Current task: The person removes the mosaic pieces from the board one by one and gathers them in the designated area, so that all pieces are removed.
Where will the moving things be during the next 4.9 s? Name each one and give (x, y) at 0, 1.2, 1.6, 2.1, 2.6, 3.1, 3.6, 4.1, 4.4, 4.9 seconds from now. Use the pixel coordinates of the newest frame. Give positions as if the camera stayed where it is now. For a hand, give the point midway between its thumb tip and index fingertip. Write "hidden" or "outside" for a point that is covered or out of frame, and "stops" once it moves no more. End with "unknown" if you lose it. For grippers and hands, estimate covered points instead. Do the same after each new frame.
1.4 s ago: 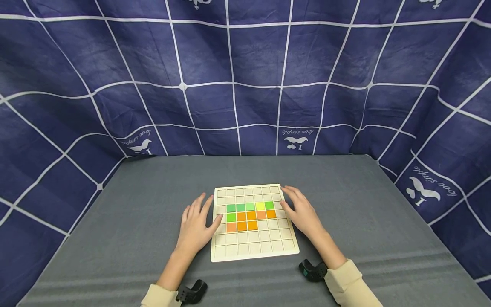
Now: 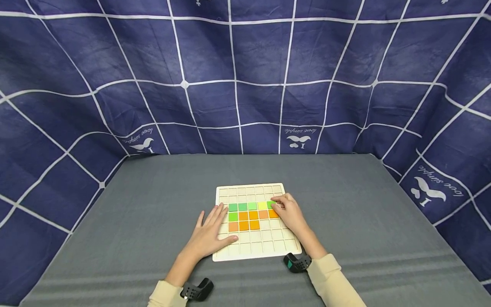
bright green square tile: (271, 205) (272, 204) (273, 204) (295, 199) stops
right hand: (269, 203) (270, 205) (272, 204) (295, 196) (296, 199) (296, 200) (293, 197) (277, 196) (266, 200) (260, 207)

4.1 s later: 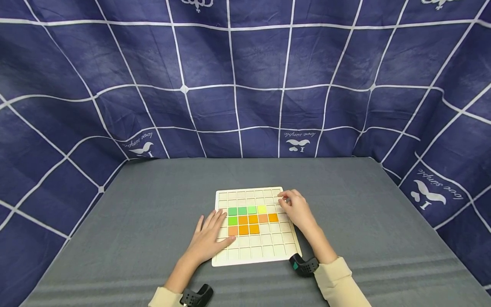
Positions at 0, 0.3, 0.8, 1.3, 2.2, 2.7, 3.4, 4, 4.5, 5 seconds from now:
yellow square tile: (262, 209) (262, 209) (261, 209) (261, 209) (275, 203) (292, 202) (309, 200) stops
right hand: (277, 200) (266, 204) (260, 210) (260, 211) (273, 202) (292, 199) (310, 198) (310, 201) stops

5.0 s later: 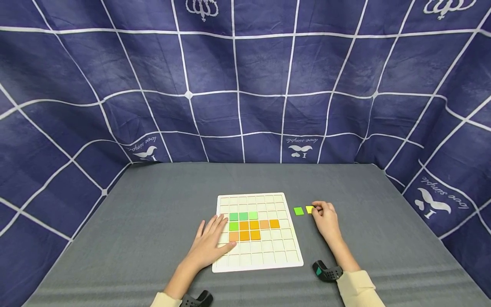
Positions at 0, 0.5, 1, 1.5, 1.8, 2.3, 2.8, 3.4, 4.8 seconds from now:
pale green square tile: (253, 215) (253, 215) (253, 215) (253, 215) (252, 215) (253, 215) (256, 213) (279, 213) (321, 208)
right hand: (313, 208) (287, 214) (255, 214) (249, 216) (249, 217) (250, 217) (253, 213) (278, 210) (323, 207)

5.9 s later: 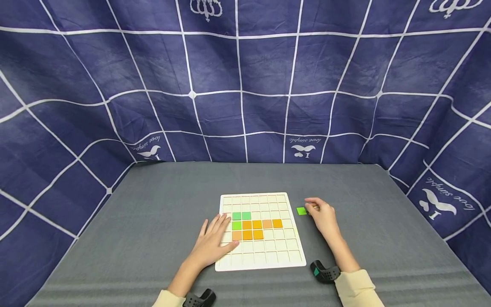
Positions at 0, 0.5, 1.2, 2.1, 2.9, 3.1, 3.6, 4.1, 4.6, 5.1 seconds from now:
teal green square tile: (246, 216) (246, 216) (246, 216) (246, 216) (248, 215) (253, 211) (270, 210) (293, 210) (319, 205) (338, 208)
right hand: (305, 204) (272, 212) (244, 214) (244, 216) (246, 214) (249, 210) (267, 208) (293, 207) (319, 203) (340, 205)

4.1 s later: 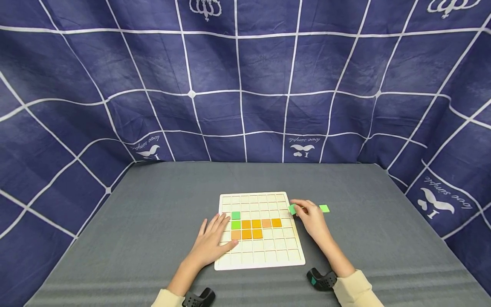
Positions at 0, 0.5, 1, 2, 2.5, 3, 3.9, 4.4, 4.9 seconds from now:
teal green square tile: (292, 209) (318, 204) (336, 207) stops
right hand: (292, 206) (317, 202) (339, 204) (338, 204) (333, 200) (307, 203) (253, 216) (235, 215) (234, 218)

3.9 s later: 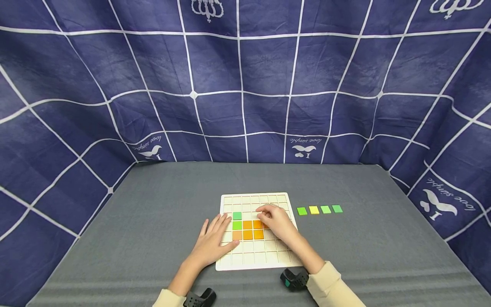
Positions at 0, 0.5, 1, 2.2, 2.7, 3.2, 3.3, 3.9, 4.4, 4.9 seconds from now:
teal green square tile: (237, 216) (237, 216) (237, 216) (249, 213) (271, 212) (308, 209) (316, 208) (347, 207) stops
right hand: (254, 216) (237, 216) (235, 218) (246, 211) (269, 211) (307, 206) (315, 205) (348, 204) stops

